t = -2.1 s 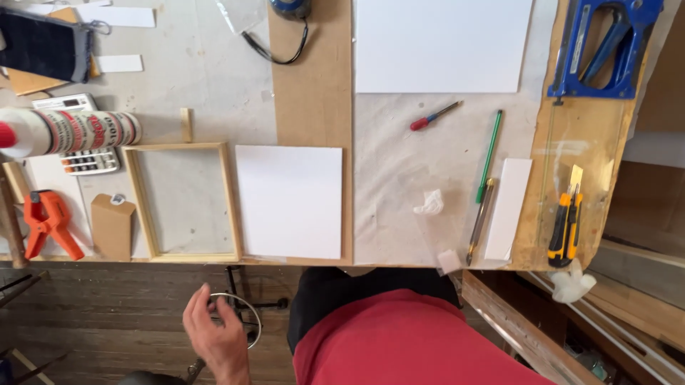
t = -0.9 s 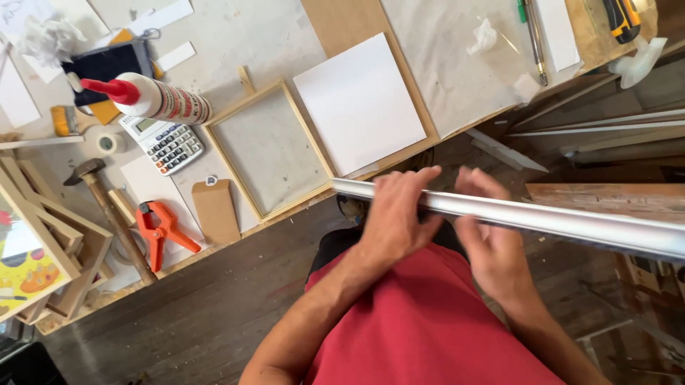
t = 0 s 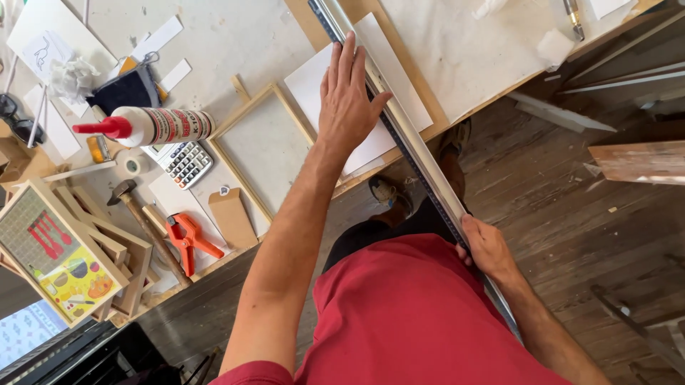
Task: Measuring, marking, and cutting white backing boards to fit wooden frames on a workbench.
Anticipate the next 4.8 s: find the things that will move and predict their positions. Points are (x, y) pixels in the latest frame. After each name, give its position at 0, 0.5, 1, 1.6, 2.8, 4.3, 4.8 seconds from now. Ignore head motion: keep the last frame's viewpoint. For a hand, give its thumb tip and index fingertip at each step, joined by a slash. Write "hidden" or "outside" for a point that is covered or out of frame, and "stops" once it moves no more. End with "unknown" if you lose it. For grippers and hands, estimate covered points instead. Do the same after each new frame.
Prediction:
left hand: (389, 93)/(361, 49) (397, 89)/(362, 39) (399, 88)/(363, 37) (397, 86)/(362, 37) (406, 100)/(361, 36) stops
right hand: (466, 217)/(461, 246) (461, 210)/(452, 239) (460, 211)/(448, 239) (461, 210)/(448, 237) (458, 209)/(447, 237) (465, 207)/(451, 227) (464, 206)/(452, 231)

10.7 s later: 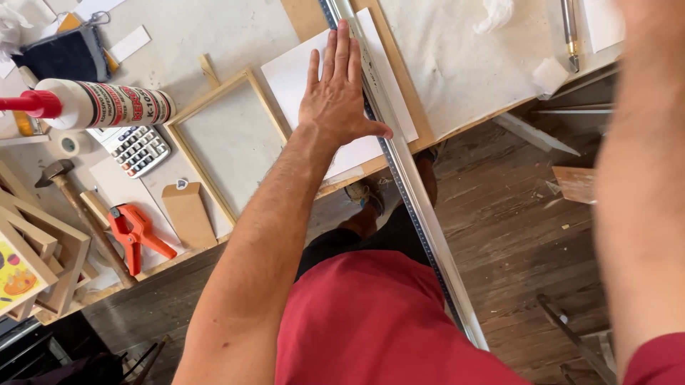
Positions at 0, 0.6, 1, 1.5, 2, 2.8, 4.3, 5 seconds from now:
long metal ruler: (405, 171) (409, 179) (403, 169) (403, 166) (402, 167) (405, 171) outside outside
yellow and black utility knife: hidden (369, 39) (363, 32) (370, 42) (386, 84) (429, 182) outside outside
narrow white offcut strip: hidden hidden hidden hidden hidden (404, 77) (429, 44) outside
left hand: (393, 140)/(356, 40) (392, 137)/(356, 40) (393, 137)/(354, 40) (392, 137)/(353, 39) (393, 137)/(353, 38) (393, 137)/(355, 39) (468, 70)/(435, 46) (497, 112)/(476, 94)
right hand: outside (376, 64)/(375, 29) (377, 61)/(370, 34) (382, 83)/(376, 40) (400, 126)/(393, 82) (432, 211)/(434, 174) outside outside

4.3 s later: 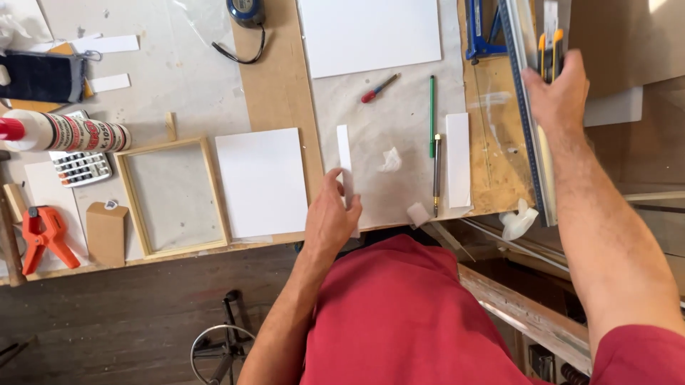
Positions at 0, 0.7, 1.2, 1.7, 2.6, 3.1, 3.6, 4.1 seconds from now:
long metal ruler: (532, 91) (518, 98) hidden hidden hidden hidden hidden hidden
small white backing board: (262, 183) (262, 183) (262, 183) (262, 183) (210, 210) (164, 210) (156, 199) (186, 200)
yellow and black utility knife: (550, 50) (527, 43) hidden hidden hidden hidden hidden hidden
light wooden frame: (173, 198) (173, 198) (173, 198) (173, 198) (173, 198) (173, 198) (168, 195) (202, 194)
narrow white offcut strip: (345, 163) (457, 154) stops
left hand: (359, 195)/(343, 169) (369, 231)/(362, 211) (245, 265)/(235, 253) (207, 282)/(213, 274) (184, 272)/(171, 244) (141, 268)/(121, 239) (145, 261)/(111, 236) (154, 252)/(152, 235)
right hand: (526, 71)/(548, 69) (513, 53)/(534, 54) unknown

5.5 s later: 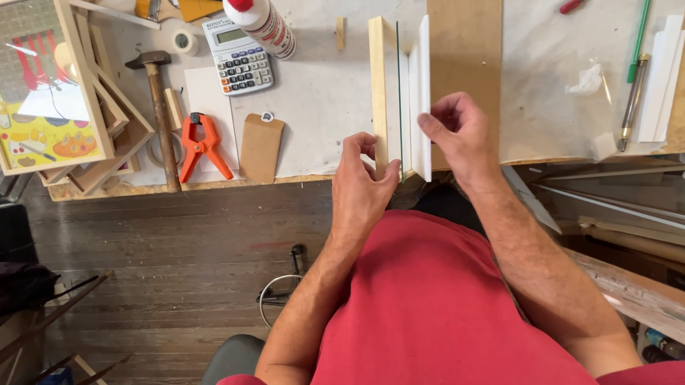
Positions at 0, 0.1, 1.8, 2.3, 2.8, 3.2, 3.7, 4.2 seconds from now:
light wooden frame: (380, 98) (381, 96) (362, 124) stops
clear glass pane: (400, 98) (400, 98) (400, 98) (358, 121) (526, 86) outside outside outside
left hand: (398, 163)/(373, 140) (397, 164)/(373, 140) (325, 170)/(315, 155) (345, 165)/(340, 145) (421, 156)/(419, 155) (474, 69)/(472, 73) (513, 66)/(523, 57) (478, 169)/(441, 134)
right hand: (421, 112)/(435, 109) (426, 111)/(440, 109) outside (374, 138)/(383, 124) (587, 97)/(583, 83) outside outside outside

